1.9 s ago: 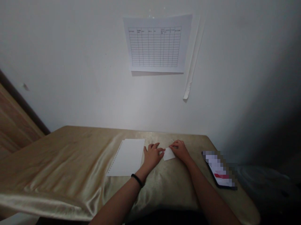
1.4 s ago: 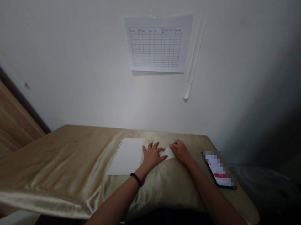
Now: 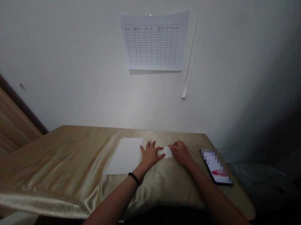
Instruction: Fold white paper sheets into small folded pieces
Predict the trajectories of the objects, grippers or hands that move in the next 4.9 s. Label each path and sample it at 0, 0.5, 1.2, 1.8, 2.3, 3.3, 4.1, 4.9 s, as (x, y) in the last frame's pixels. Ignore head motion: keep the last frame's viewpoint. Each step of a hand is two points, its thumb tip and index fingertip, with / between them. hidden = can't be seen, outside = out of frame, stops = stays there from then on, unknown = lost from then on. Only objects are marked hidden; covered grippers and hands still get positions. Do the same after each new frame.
left hand: (165, 156)/(162, 148) (165, 156)/(162, 148) (167, 159)/(163, 148) (165, 154)/(165, 149) (162, 147)/(163, 148) (165, 153)/(163, 153) (166, 157)/(163, 153) (165, 156)/(166, 154)
right hand: (172, 147)/(169, 147) (170, 151)/(171, 154) (175, 147)/(174, 153) (176, 152)/(171, 147) (174, 148)/(173, 149) (171, 154)/(170, 148) (174, 147)/(172, 144) (172, 152)/(172, 150)

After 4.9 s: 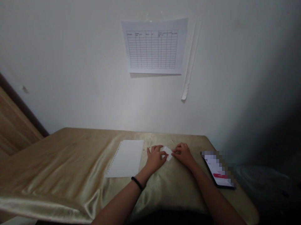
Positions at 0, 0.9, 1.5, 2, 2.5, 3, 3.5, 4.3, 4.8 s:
left hand: (166, 158)/(167, 156) (166, 160)/(166, 154) (167, 160)/(166, 154) (163, 156)/(166, 152) (162, 155)/(161, 154) (163, 155)/(166, 150) stops

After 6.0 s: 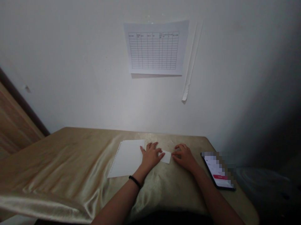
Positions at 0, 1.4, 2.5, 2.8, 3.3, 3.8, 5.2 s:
right hand: (174, 156)/(172, 155) (175, 156)/(169, 152) (176, 160)/(173, 163) (175, 156)/(171, 151) (173, 156)/(171, 157) (176, 161)/(173, 163) (173, 155)/(170, 150)

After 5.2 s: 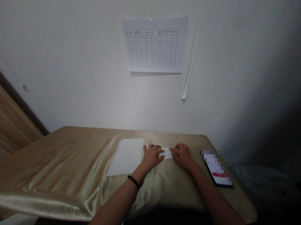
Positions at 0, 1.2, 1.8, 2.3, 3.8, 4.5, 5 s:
right hand: (173, 154)/(170, 149) (172, 155)/(171, 155) (172, 152)/(172, 153) (173, 152)/(169, 150) (167, 154)/(166, 154) stops

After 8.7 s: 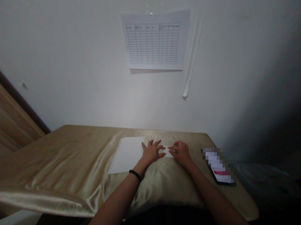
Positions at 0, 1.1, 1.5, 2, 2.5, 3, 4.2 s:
right hand: (171, 150)/(169, 148) (175, 148)/(175, 149) (173, 147)/(171, 144) (173, 150)/(172, 151) (172, 147)/(172, 146) (174, 148)/(173, 148) (173, 152)/(173, 152)

